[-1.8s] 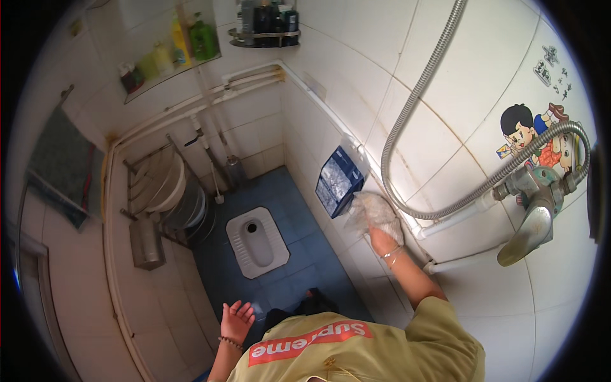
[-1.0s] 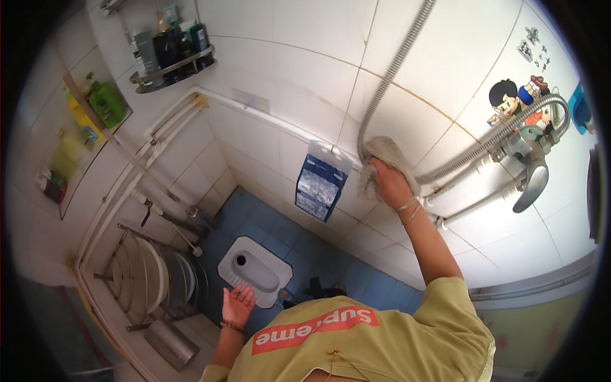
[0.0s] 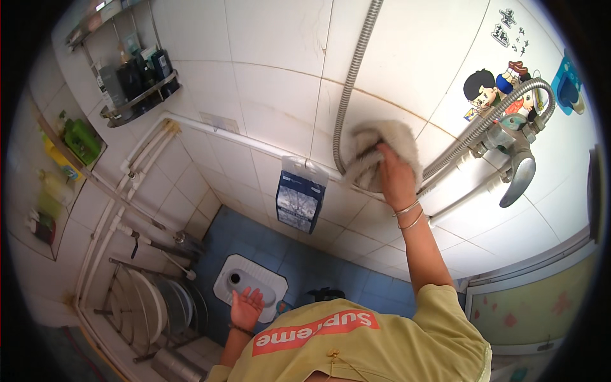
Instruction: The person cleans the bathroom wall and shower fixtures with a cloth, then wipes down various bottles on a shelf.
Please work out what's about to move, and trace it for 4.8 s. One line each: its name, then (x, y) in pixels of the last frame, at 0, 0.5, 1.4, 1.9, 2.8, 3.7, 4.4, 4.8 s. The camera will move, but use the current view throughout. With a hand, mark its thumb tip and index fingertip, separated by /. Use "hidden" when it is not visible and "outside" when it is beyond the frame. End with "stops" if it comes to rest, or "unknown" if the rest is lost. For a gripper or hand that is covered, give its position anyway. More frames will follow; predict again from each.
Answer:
gray-beige cleaning cloth: (382, 148) (409, 141) outside outside (374, 160) (383, 218) (399, 240) (403, 180)
metal shower hose: (338, 138) (338, 138) (338, 138) (338, 138) (338, 138) (338, 138) (328, 170) (258, 178)
left hand: (231, 289)/(248, 288) (228, 286)/(245, 284) (245, 270)/(258, 270) (241, 285)/(251, 281) (245, 291)/(260, 288) (297, 244)/(307, 239) (342, 191)/(344, 193) (265, 198)/(275, 204)
right hand: (382, 163)/(380, 149) (410, 147)/(420, 132) outside unknown

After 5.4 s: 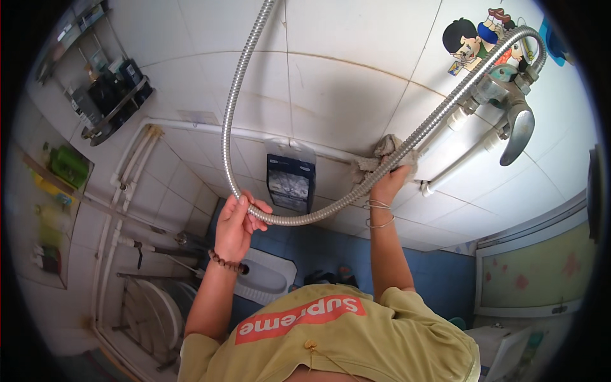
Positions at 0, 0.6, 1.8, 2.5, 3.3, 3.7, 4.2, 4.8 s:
gray-beige cleaning cloth: (384, 158) (376, 164) (421, 175) (417, 179) (404, 165) (392, 160) (392, 163) (392, 166)
metal shower hose: (227, 162) (230, 152) (234, 151) (243, 167) (238, 171) (250, 107) (250, 87) (239, 174)
left hand: (241, 192)/(252, 197) (242, 188)/(253, 193) (252, 192)/(263, 197) (259, 194)/(269, 198) (254, 197)/(265, 197) (258, 209)/(274, 208) (254, 205)/(274, 205) (256, 211)/(267, 210)
right hand: (386, 158)/(400, 148) (384, 161)/(386, 156) (422, 176)/(428, 165) (420, 178)/(422, 169) (410, 162)/(415, 159) (401, 162)/(401, 158) (381, 162)/(381, 165) (393, 154)/(391, 154)

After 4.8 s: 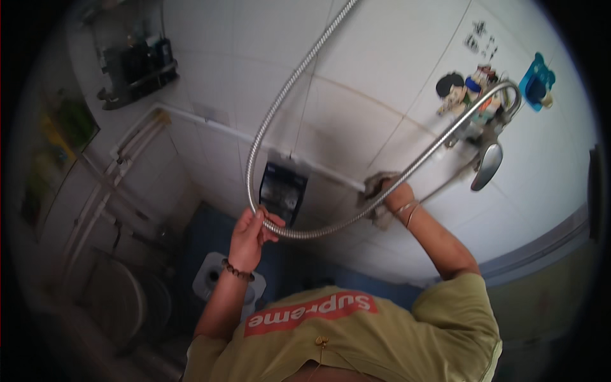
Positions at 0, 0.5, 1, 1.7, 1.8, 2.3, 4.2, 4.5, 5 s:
gray-beige cleaning cloth: (377, 195) (368, 209) (374, 173) (301, 141) (285, 125) (337, 165) (300, 147) (237, 112) (377, 72)
metal shower hose: (250, 172) (250, 188) (255, 191) (253, 182) (253, 181) (260, 175) (219, 167) (214, 169) (227, 158)
left hand: (257, 209)/(266, 210) (259, 217)/(269, 221) (264, 217)/(273, 220) (260, 225)/(269, 227) (261, 225)/(270, 227) (265, 219)/(273, 219) (222, 216)/(233, 216) (219, 225)/(230, 226) (227, 217)/(241, 217)
right hand: (379, 185)/(378, 185) (383, 201)/(382, 197) (393, 162)/(392, 158) (308, 126)/(303, 115) (291, 112)/(286, 104) (349, 168)/(346, 163) (314, 150)/(309, 143) (250, 113)/(245, 106) (397, 86)/(394, 66)

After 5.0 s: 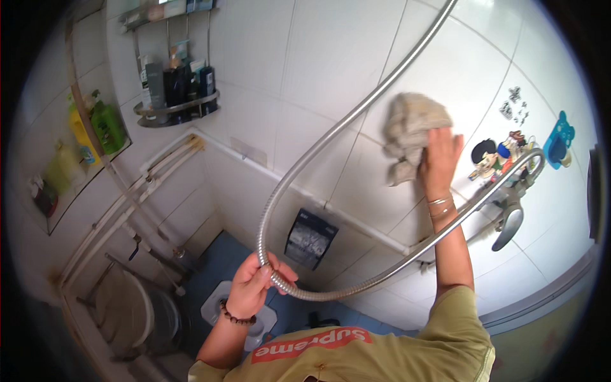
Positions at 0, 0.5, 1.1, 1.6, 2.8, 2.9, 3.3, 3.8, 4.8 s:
gray-beige cleaning cloth: (413, 132) (411, 112) (408, 103) (405, 92) (312, 185) (305, 179) (242, 136) (227, 132) (207, 137)
metal shower hose: (269, 208) (277, 205) (341, 214) stops
left hand: (265, 265)/(276, 265) (271, 267)/(282, 269) (314, 269)/(318, 259) (254, 298)/(262, 292) (217, 310)/(222, 307) (216, 306)/(221, 303) (207, 291)/(211, 287) (208, 285)/(212, 281) (168, 289)/(173, 287)
right hand: (431, 146)/(430, 127) (409, 138)/(423, 107) (380, 309)/(369, 297) (438, 90)/(429, 58) (322, 180)/(315, 174) (315, 172)/(306, 165) (245, 122)/(237, 116) (229, 118)/(223, 111) (206, 121)/(205, 112)

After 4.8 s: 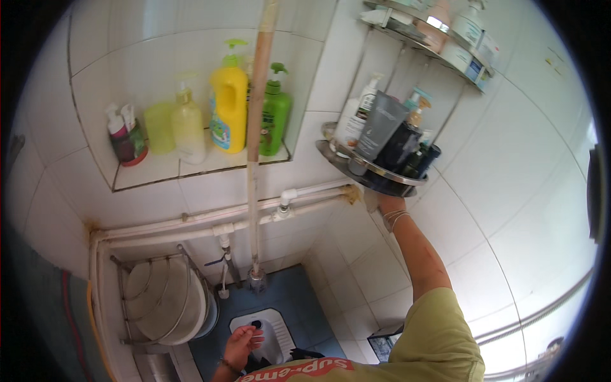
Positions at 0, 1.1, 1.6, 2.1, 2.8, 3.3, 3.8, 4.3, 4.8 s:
gray-beige cleaning cloth: (370, 199) (492, 137) hidden hidden hidden hidden hidden (482, 4) (495, 23)
left hand: (249, 329)/(254, 328) (286, 307)/(291, 317) (289, 303)/(293, 310) (302, 295)/(306, 301) (280, 298)/(288, 303) (250, 294)/(257, 302) (279, 264)/(280, 267) (280, 263)/(286, 264) (277, 257)/(284, 263)
right hand: (379, 182)/(380, 170) (505, 159)/(499, 145) unknown

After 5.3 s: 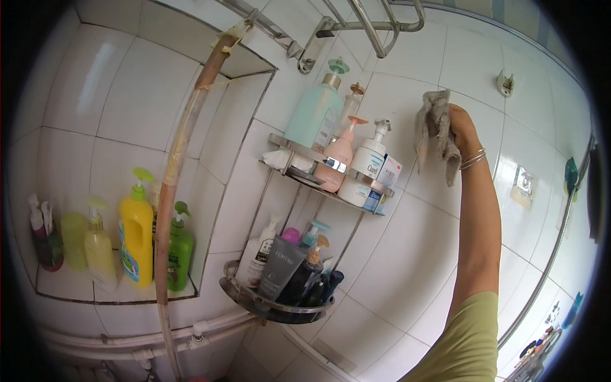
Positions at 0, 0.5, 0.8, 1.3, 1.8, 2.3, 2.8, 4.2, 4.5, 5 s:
gray-beige cleaning cloth: (436, 134) (419, 179) (406, 190) (432, 115) (421, 133) (436, 77) (381, 86) (460, 91) (489, 114) (506, 102)
left hand: outside outside outside (204, 380)/outside (218, 370)/(220, 370) (210, 370)/(209, 368) (205, 378)/(204, 379) (226, 378)/(226, 368) outside/(225, 379) (239, 374)/(235, 373)
right hand: (441, 104)/(435, 106) (447, 116)/(448, 114) (411, 160)/(413, 142) (453, 87)/(460, 85) (406, 125)/(417, 104) (433, 58)/(443, 59) (369, 95)/(373, 82) (463, 78)/(466, 63) (495, 104)/(497, 84) (511, 79)/(514, 71)

